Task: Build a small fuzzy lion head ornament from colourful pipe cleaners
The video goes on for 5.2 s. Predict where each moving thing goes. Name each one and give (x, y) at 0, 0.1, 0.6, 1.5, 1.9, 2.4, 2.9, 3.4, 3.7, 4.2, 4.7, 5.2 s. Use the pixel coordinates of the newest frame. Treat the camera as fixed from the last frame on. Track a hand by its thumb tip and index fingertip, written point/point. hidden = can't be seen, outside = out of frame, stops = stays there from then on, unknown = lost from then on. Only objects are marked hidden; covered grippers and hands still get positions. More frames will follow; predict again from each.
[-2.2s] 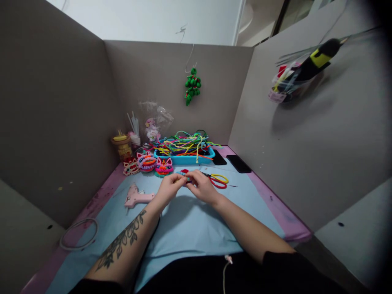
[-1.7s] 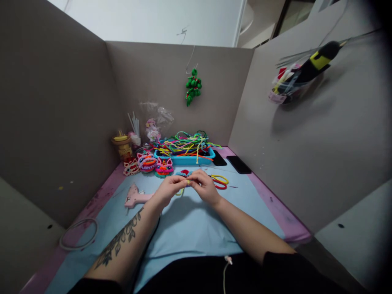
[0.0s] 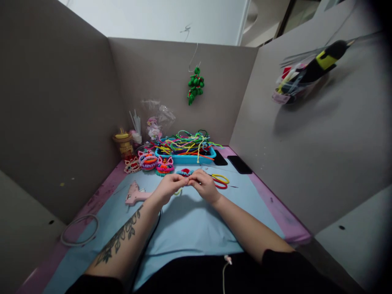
left hand: (189, 179)/(187, 185) (190, 179)/(187, 185) (190, 180)/(189, 183) (190, 180)/(191, 181) (191, 181)/(190, 185) (189, 182)/(188, 188) (188, 175)/(187, 182) (190, 178)/(189, 185) (190, 178)/(190, 183) (190, 179)/(188, 187) (190, 186)/(189, 193) (187, 175)/(186, 181)
right hand: (189, 181)/(187, 182) (189, 181)/(188, 181) (190, 181)/(188, 179) (195, 178)/(191, 179) (191, 178)/(188, 180) (187, 182)/(188, 184) (191, 179)/(189, 176) (192, 178)/(189, 180) (194, 177)/(190, 179) (190, 179)/(187, 181) (186, 191)/(189, 182) (190, 181)/(187, 177)

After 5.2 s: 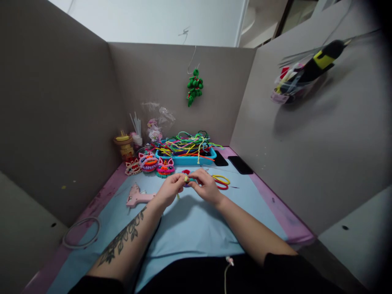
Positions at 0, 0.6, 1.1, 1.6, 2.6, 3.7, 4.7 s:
pale yellow pipe cleaner with coiled end: (186, 179) (188, 180) (189, 180) (190, 181) (179, 175) (189, 173) (191, 177)
left hand: (187, 177)/(187, 182) (188, 178)/(187, 185) (189, 179)/(190, 185) (191, 181)/(192, 185) (176, 176)/(178, 176) (186, 174)/(185, 172) (191, 180)/(192, 180)
right hand: (190, 182)/(188, 178) (190, 182)/(187, 177) (191, 180)/(187, 177) (193, 179)/(189, 180) (203, 172)/(200, 167) (197, 175)/(194, 170) (194, 177)/(191, 178)

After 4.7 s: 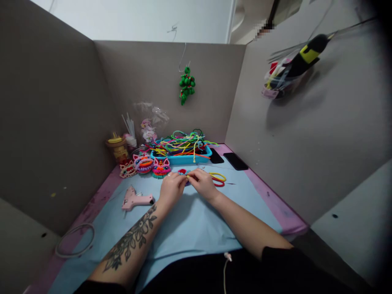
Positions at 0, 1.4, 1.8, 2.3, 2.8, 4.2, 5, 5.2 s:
pale yellow pipe cleaner with coiled end: (186, 176) (185, 176) (188, 179) (186, 181) (185, 179) (182, 187) (185, 181) (185, 184)
left hand: (186, 180)/(187, 180) (184, 177)/(187, 180) (187, 180)/(188, 182) (185, 178)/(185, 183) (182, 179)/(184, 179) (182, 185)/(182, 188) (181, 180)/(182, 182) (181, 181)/(182, 184)
right hand: (189, 177)/(187, 178) (190, 179)/(185, 174) (189, 179)/(187, 179) (189, 183)/(185, 180) (189, 182)/(185, 179) (185, 191)/(182, 192) (188, 182)/(184, 180) (186, 185)/(184, 184)

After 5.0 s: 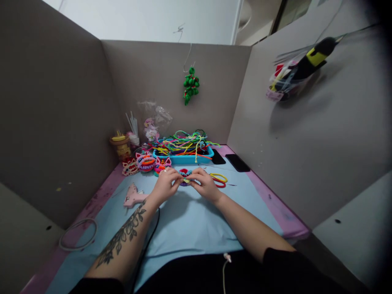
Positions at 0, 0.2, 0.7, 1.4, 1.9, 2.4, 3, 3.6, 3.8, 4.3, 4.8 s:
left hand: (183, 179)/(183, 181) (183, 180)/(183, 183) (183, 180)/(183, 183) (185, 179)/(186, 180) (183, 176)/(184, 178) (184, 178)/(185, 177) (184, 178)/(186, 177) (187, 181)/(191, 178) (187, 181)/(191, 178) (186, 180)/(188, 177) (188, 179)/(189, 182)

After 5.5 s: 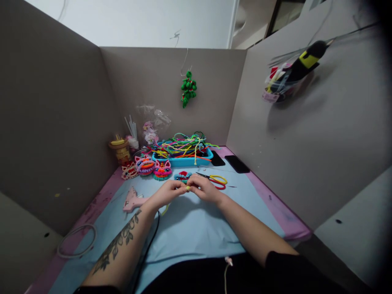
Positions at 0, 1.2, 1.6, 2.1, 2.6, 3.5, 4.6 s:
pale yellow pipe cleaner with coiled end: (187, 189) (187, 186) (186, 182) (184, 179) (185, 190) (184, 184) (167, 175)
scissors with red and yellow handles: (216, 180) (216, 180) (216, 180) (216, 180) (216, 180) (216, 180) (212, 169)
left hand: (189, 189)/(187, 195) (184, 184)/(185, 185) (184, 184)/(188, 181) (183, 180)/(184, 184) (187, 187)/(186, 192) (188, 187)/(188, 180) (166, 169)/(165, 165)
right hand: (189, 187)/(188, 190) (187, 185)/(189, 188) (187, 179)/(188, 184) (188, 180)/(186, 177) (186, 189)/(185, 188) (199, 175)/(197, 169) (208, 174)/(211, 173)

